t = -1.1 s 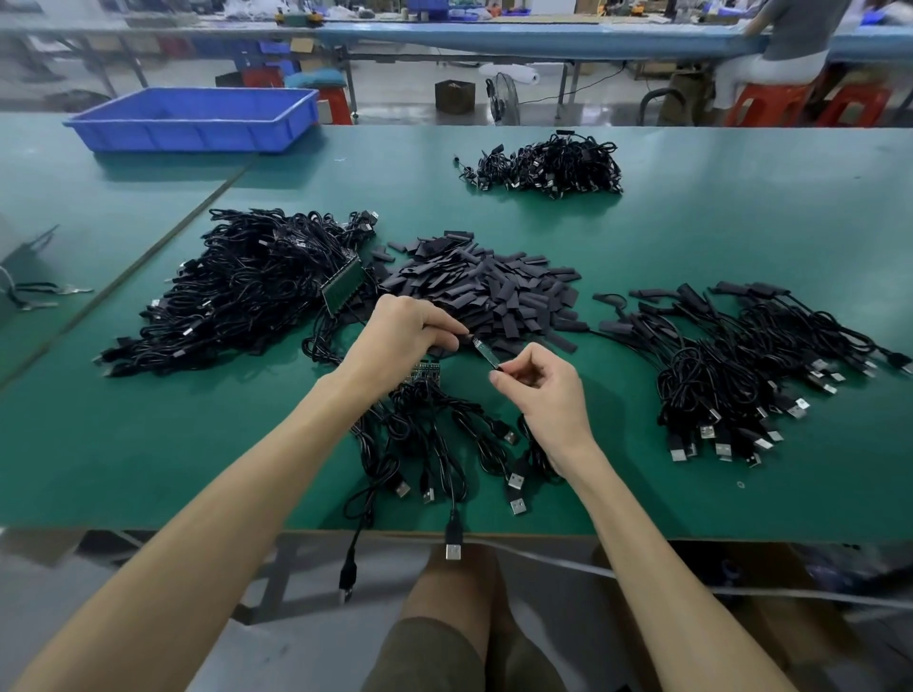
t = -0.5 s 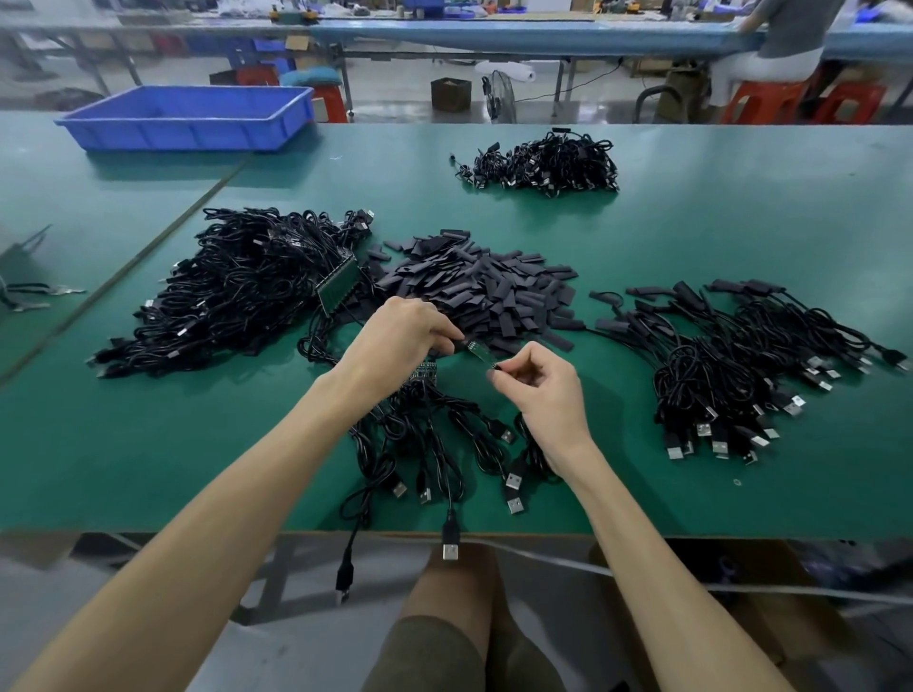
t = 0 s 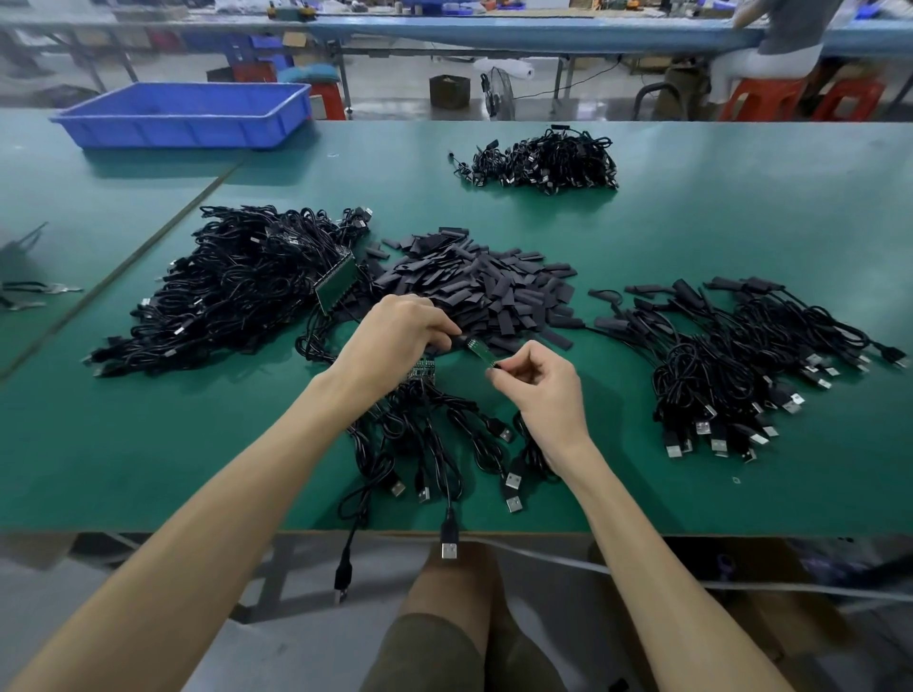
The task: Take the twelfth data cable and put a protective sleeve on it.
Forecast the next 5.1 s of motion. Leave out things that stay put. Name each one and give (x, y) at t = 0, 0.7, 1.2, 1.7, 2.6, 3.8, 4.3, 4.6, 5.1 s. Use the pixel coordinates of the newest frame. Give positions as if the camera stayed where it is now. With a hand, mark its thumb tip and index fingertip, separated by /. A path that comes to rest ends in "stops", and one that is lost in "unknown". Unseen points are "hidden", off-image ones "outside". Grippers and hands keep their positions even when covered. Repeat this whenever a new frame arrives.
black protective sleeve: (459, 341) (457, 343) (458, 355) (464, 367) (458, 380) stops
left hand: (429, 336)/(452, 333) (445, 341)/(454, 336) (444, 348)/(455, 348) (453, 362)/(466, 357) (445, 384)/(462, 375) (457, 398)/(465, 384) stops
right hand: (489, 373)/(506, 381) (482, 380)/(502, 387) (481, 382)/(499, 389) (473, 384)/(488, 387) (471, 390)/(480, 389) (468, 396)/(479, 397) (465, 399)/(472, 395) (470, 392)/(470, 389) (465, 393)/(472, 387)

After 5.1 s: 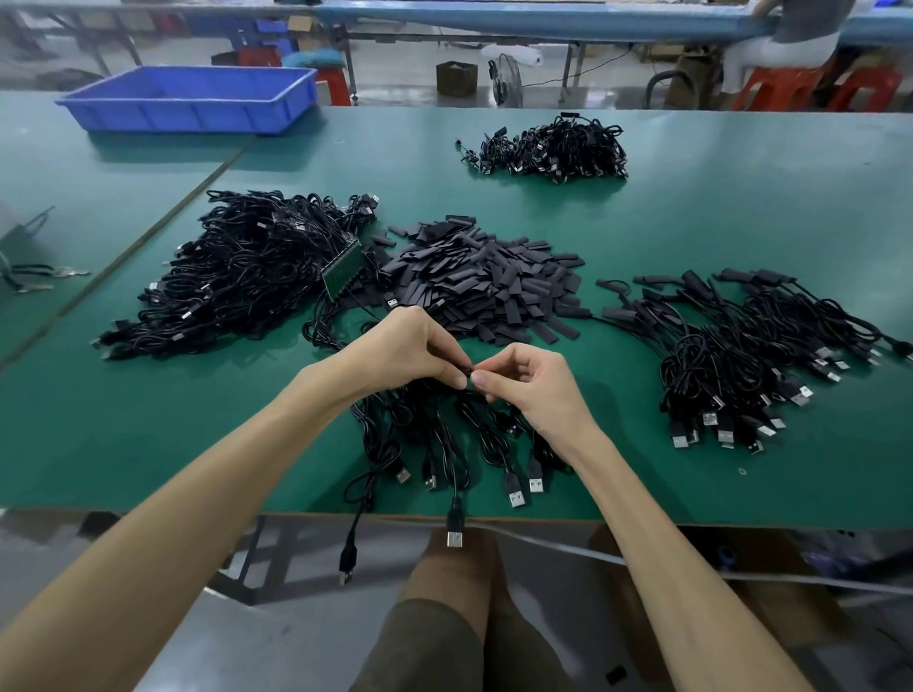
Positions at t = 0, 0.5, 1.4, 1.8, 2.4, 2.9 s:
black USB data cable: (544, 449) (542, 446) (532, 421) (527, 417) (533, 404) (522, 392)
black protective sleeve: (468, 374) (474, 368) (477, 354) (475, 358) (507, 321) (484, 273)
left hand: (466, 383)/(476, 367) (472, 374)/(480, 364) (464, 345)/(469, 343) (462, 353)/(463, 351) (504, 330)/(506, 336) (492, 292)/(496, 300)
right hand: (473, 381)/(480, 375) (477, 373)/(484, 370) (492, 360)/(494, 358) (491, 362)/(490, 358) (519, 341)/(516, 340) (499, 337)/(494, 326)

